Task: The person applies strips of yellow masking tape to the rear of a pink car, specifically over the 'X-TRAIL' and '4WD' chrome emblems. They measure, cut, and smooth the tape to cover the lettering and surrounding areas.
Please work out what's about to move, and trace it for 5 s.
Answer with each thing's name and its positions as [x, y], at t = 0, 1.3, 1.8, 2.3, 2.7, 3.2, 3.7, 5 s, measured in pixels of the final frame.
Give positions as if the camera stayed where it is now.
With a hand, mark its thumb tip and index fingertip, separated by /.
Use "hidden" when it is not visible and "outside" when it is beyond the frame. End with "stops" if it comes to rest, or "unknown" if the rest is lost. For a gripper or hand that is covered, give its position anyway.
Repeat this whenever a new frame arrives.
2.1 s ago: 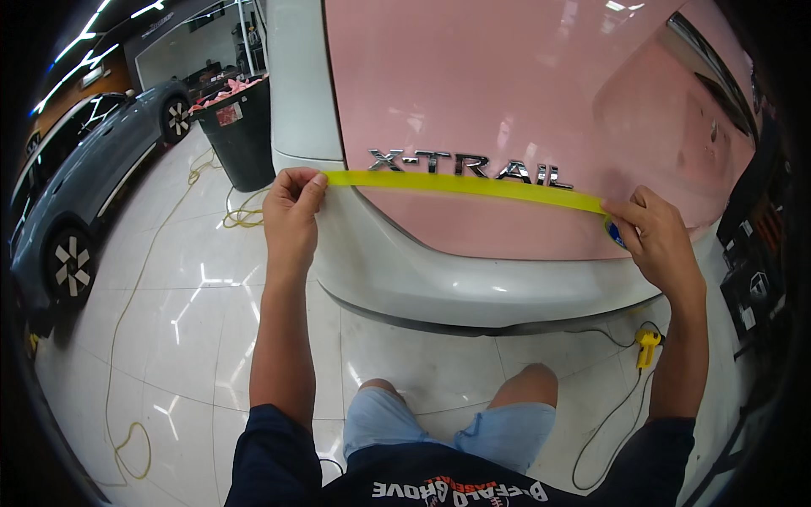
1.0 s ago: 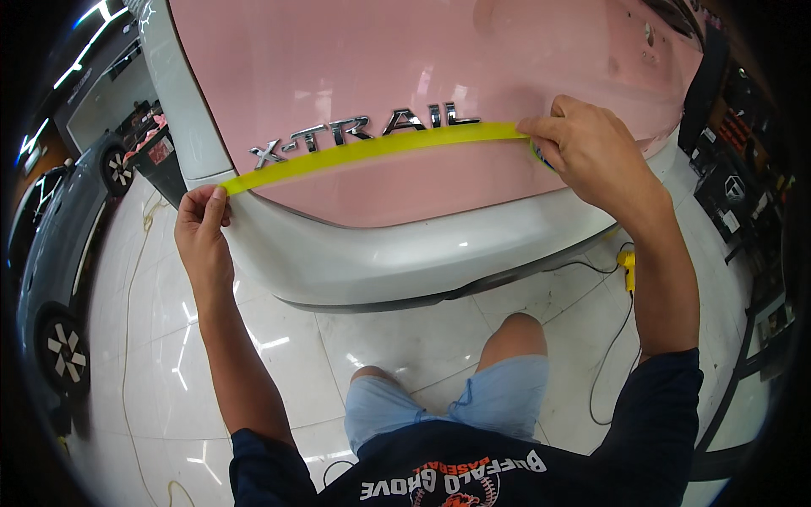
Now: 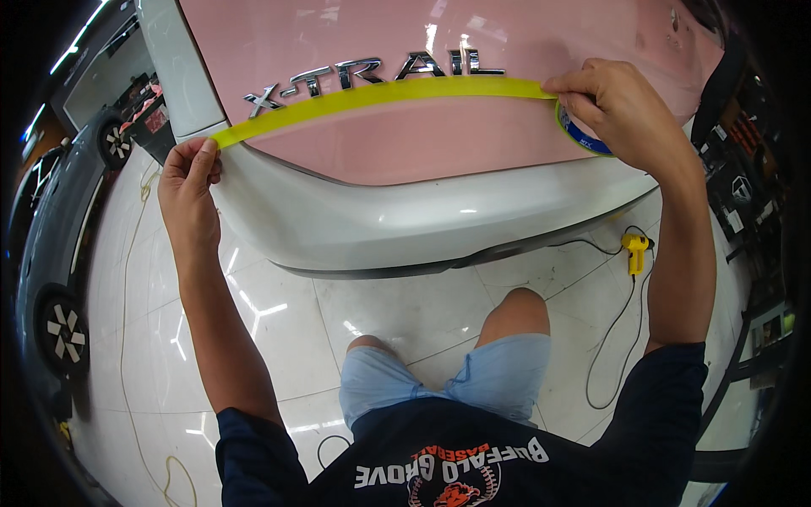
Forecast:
yellow masking tape roll with blue core: [584, 128] [628, 185] [596, 147] [592, 134] [595, 134] [593, 133] [588, 128] [585, 126]
yellow masking tape strip: [379, 93] [350, 172] [363, 111] [365, 102] [364, 101] [373, 100] [383, 94] [387, 93]
left hand: [208, 141]/[211, 141] [171, 217]/[174, 213] [219, 146]/[220, 148] [220, 143]/[220, 146] [221, 141]/[216, 145] [306, 158]/[295, 114] [327, 150]/[323, 106] [335, 146]/[334, 102]
right hand: [573, 92]/[558, 85] [632, 178]/[610, 147] [599, 134]/[579, 109] [593, 117]/[576, 95] [595, 114]/[576, 94] [587, 113]/[571, 95] [581, 111]/[564, 91] [576, 108]/[561, 89]

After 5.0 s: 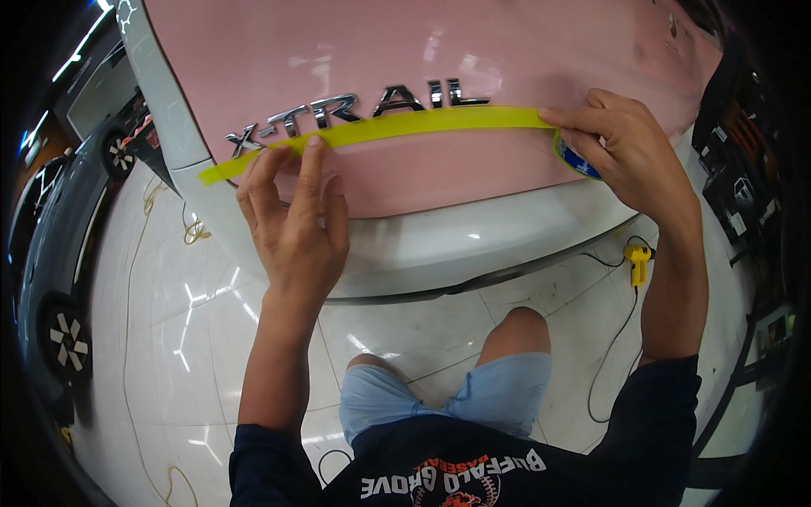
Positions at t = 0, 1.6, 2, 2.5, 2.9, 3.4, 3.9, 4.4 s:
yellow masking tape roll with blue core: [579, 153] [561, 142] [574, 156] [609, 194] [588, 160] [578, 153] [591, 160] [580, 150]
yellow masking tape strip: [373, 128] [363, 124] [368, 123] [362, 135] [351, 129] [359, 127] stops
left hand: [324, 182]/[320, 139] [475, 175]/[477, 122] [469, 185]/[477, 131] [415, 198]/[420, 145] [419, 188]/[426, 136] [449, 186]/[455, 143] [455, 193]/[467, 146] [465, 187]/[468, 145]
right hand: [570, 134]/[554, 114] [557, 124]/[541, 101] [567, 135]/[542, 108] [600, 177]/[569, 141] [575, 133]/[548, 110] [566, 128]/[543, 102] [582, 149]/[553, 115] [572, 128]/[546, 100]

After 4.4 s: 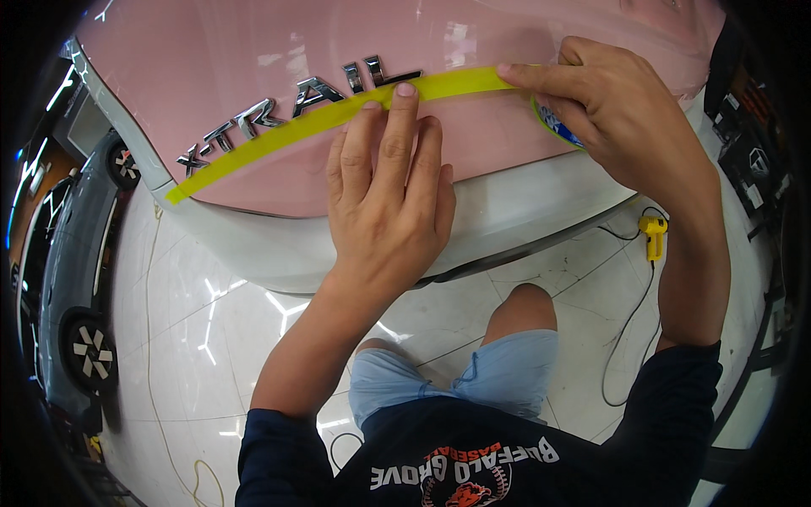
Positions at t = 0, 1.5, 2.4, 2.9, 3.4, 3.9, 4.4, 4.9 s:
yellow masking tape roll with blue core: [559, 119] [560, 124] [650, 176] [499, 329] [431, 344] [520, 250] [542, 115] [532, 104]
yellow masking tape strip: [322, 119] [323, 134] [332, 134] [325, 124] stops
yellow masking tape strip: hidden hidden hidden hidden hidden [323, 273] [321, 141] [319, 134]
left hand: [429, 172]/[426, 127] [501, 165]/[493, 132] [514, 167]/[498, 138] [482, 324]/[476, 300] [390, 341]/[390, 335] [214, 271]/[219, 273] [202, 189]/[206, 187] [194, 190]/[201, 187]
right hand: [548, 94]/[512, 65] [562, 112]/[538, 86] [648, 148]/[635, 131] [497, 341]/[489, 306] [439, 362]/[438, 336] [548, 282]/[556, 259] [521, 106]/[561, 118] [507, 93]/[548, 109]

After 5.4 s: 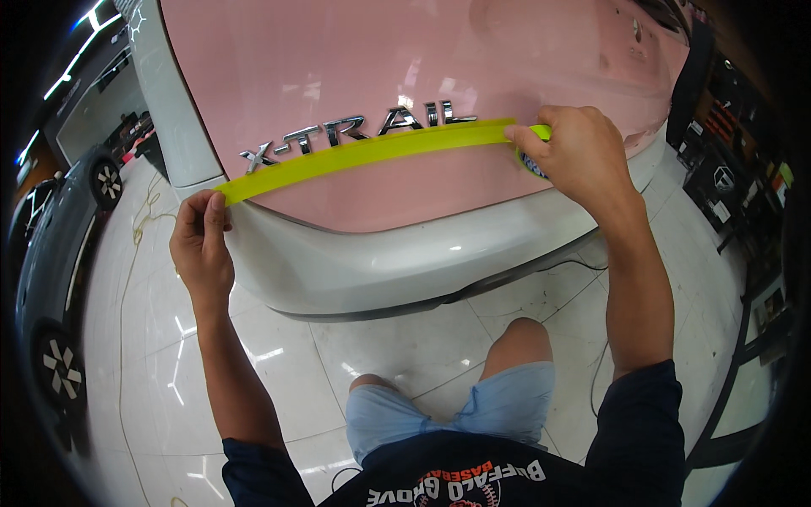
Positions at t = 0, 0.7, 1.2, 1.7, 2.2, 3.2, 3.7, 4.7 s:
yellow masking tape roll with blue core: [537, 152] [535, 152] [549, 169] [539, 157] [537, 157] [525, 144] [546, 168] [529, 155]
yellow masking tape strip: [366, 156] [369, 167] [378, 191] [373, 167] [375, 165] [372, 165] [360, 169] [350, 179]
left hand: [217, 197]/[223, 195] [230, 204]/[232, 205] [227, 226]/[229, 227] [230, 202]/[230, 203] [233, 199]/[231, 199] [439, 225]/[453, 189] [469, 179]/[483, 143] [487, 201]/[497, 159]
right hand: [519, 132]/[548, 147] [517, 147]/[546, 158] [525, 156]/[560, 174] [517, 138]/[553, 156] [516, 135]/[551, 150] [516, 141]/[539, 152] [542, 154]/[547, 162] [533, 154]/[533, 150]

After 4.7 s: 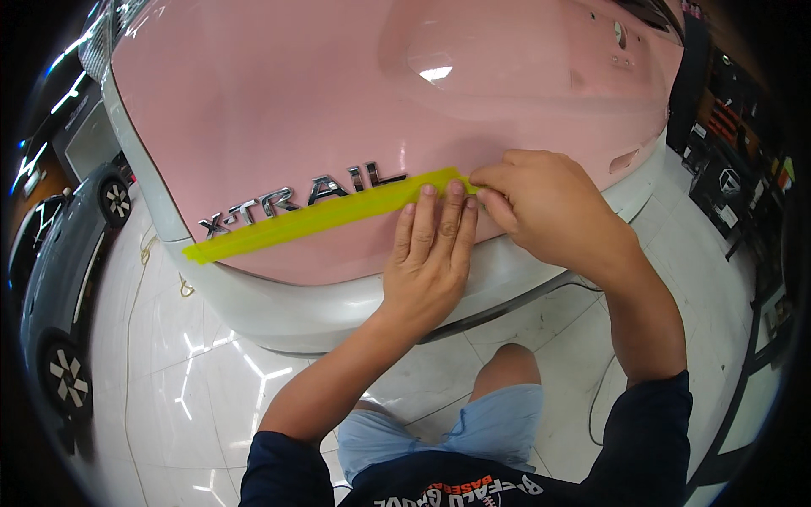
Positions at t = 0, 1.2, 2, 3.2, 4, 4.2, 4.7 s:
yellow masking tape roll with blue core: [488, 198] [430, 386] [472, 369] [501, 177] [507, 183] [508, 176] [499, 174]
yellow masking tape strip: [329, 219] [345, 207] [345, 207] hidden hidden hidden hidden
yellow masking tape strip: hidden hidden [349, 376] [331, 215] [323, 217] [327, 213] [329, 211]
left hand: [454, 242]/[461, 200] [415, 376]/[417, 369] [276, 372]/[278, 370] [208, 243]/[214, 241] [208, 251]/[214, 244] [209, 247]/[215, 242] [211, 244]/[215, 240]
right hand: [491, 197]/[495, 191] [426, 398]/[418, 373] [477, 390]/[473, 367] [502, 195]/[482, 173] [505, 201]/[485, 181] [502, 192]/[485, 172] [502, 191]/[481, 171]

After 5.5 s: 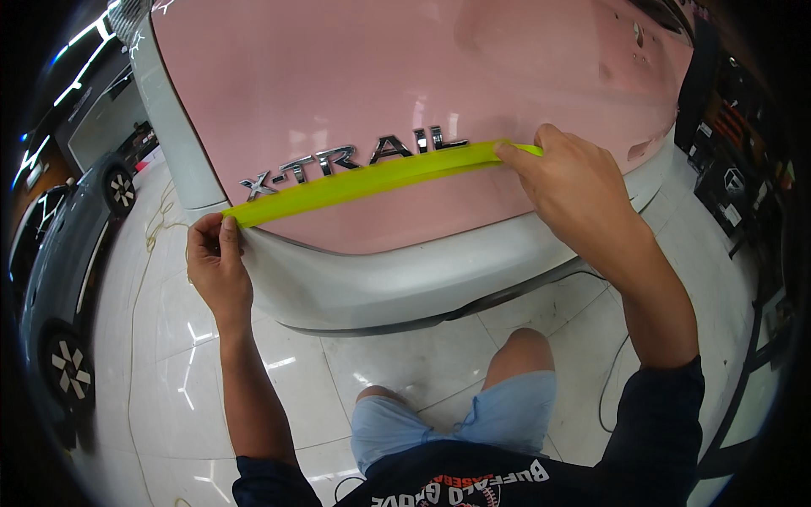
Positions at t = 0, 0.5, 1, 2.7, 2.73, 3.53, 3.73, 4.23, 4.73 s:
yellow masking tape roll with blue core: [527, 152] [532, 149] [515, 153] [564, 196] [563, 198] [477, 367] [433, 379] [346, 369] [276, 304]
left hand: [227, 218]/[224, 217] [243, 230]/[233, 217] [457, 232]/[460, 189] [503, 223]/[488, 200] [504, 222]/[490, 199] [467, 354]/[465, 344] [413, 372]/[413, 366] [283, 320]/[284, 317] [230, 169]/[233, 163]
right hand: [534, 172]/[514, 148] [534, 166]/[516, 146] [527, 171]/[507, 150] [550, 164]/[526, 154] [549, 163]/[525, 153] [481, 379]/[470, 341] [438, 394]/[427, 352] [353, 382]/[345, 352] [273, 312]/[269, 266]

